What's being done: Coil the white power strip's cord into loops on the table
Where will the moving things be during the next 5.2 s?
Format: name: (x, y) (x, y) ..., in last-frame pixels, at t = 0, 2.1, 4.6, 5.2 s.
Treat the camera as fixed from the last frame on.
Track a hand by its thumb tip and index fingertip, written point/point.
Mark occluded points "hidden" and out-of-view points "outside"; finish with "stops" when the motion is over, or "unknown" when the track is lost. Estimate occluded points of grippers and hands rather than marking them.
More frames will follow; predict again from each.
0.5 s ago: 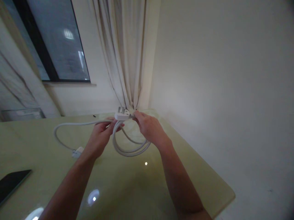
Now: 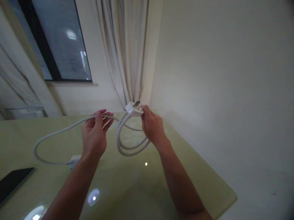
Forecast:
white power strip with cord: (122, 136) (118, 152) (131, 143) (131, 139)
right hand: (141, 113)/(138, 110) (128, 129)/(121, 123) (138, 120)/(134, 117) (139, 116)/(137, 118)

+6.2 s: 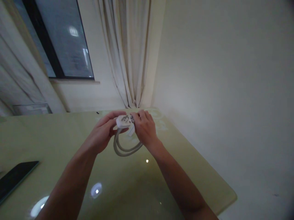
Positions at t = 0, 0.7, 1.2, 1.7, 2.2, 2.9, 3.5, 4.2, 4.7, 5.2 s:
white power strip with cord: (127, 134) (148, 116) (136, 126) (132, 126) (135, 125) (133, 129) (133, 130) (155, 124) stops
left hand: (122, 119)/(124, 114) (150, 138)/(155, 152) (121, 115)/(123, 115) (122, 114)/(130, 126) (136, 124)/(131, 130) (121, 117)/(120, 133) (119, 117)/(127, 129) (122, 131)/(126, 134) (119, 128)/(124, 134) (127, 152)/(116, 161)
right hand: (133, 119)/(131, 116) (159, 102)/(155, 103) (145, 109)/(145, 113) (142, 117)/(138, 114) (145, 120)/(140, 118) (131, 124)/(135, 121) (130, 123)/(137, 113) (157, 115)/(159, 117) (158, 129)/(160, 125) (136, 148)/(136, 148)

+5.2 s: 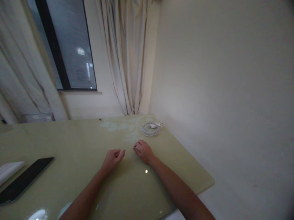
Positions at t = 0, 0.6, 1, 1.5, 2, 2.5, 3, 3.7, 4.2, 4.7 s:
white power strip with cord: (152, 128) (152, 128) (152, 128) (152, 128) (147, 133) (122, 136) (125, 128) (123, 128) (114, 135) (118, 133)
left hand: (126, 150)/(116, 158) (131, 155)/(124, 163) (131, 155)/(123, 164) (130, 154)/(124, 163) (128, 149)/(122, 156) (104, 142)/(106, 146) (127, 138)/(128, 138) (120, 120)/(117, 128) (116, 123)/(113, 131) (111, 123)/(112, 126)
right hand: (133, 148)/(133, 148) (137, 145)/(137, 144) (135, 147)/(136, 144) (145, 137)/(147, 129) (135, 137)/(137, 136) (112, 133)/(115, 131) (121, 115)/(125, 115) (122, 116)/(122, 118) (118, 126)/(116, 122) (136, 111)/(138, 112)

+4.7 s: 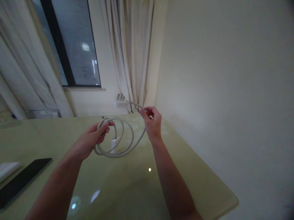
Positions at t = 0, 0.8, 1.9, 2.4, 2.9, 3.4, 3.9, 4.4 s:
white power strip with cord: (119, 136) (120, 132) (119, 128) (113, 142) (125, 146) (128, 140) (130, 146) (118, 148)
left hand: (112, 123)/(113, 127) (106, 122)/(109, 122) (94, 117)/(94, 114) (94, 119)/(95, 118) unknown
right hand: (140, 110)/(143, 111) (145, 111)/(148, 108) (176, 107)/(179, 105) (180, 106)/(182, 103) (166, 107)/(167, 108) (136, 113)/(131, 121) (127, 124)/(125, 118) (109, 138)/(110, 130)

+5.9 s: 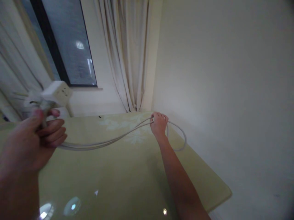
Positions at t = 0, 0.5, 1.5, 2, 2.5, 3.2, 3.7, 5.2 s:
white power strip with cord: (108, 142) (118, 126) (103, 126) (101, 120) (115, 136) (126, 139) (124, 143) (121, 142)
right hand: (153, 118)/(151, 116) (141, 118)/(143, 120) (94, 149)/(100, 143) (114, 127)/(116, 131) unknown

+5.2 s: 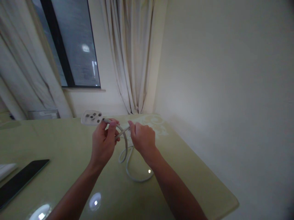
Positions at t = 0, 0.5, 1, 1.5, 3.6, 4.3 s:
white power strip with cord: (125, 144) (117, 137) (118, 140) (115, 143) (123, 155) (125, 148)
left hand: (115, 120)/(117, 124) (108, 115)/(110, 122) (110, 116)/(112, 123) (108, 116)/(110, 121) (99, 117)/(103, 112) (121, 123)/(114, 122)
right hand: (127, 121)/(133, 133) (108, 136)/(116, 133) (114, 140)/(119, 121) (121, 137)/(114, 135) (117, 115)/(117, 121) (117, 116)/(115, 126)

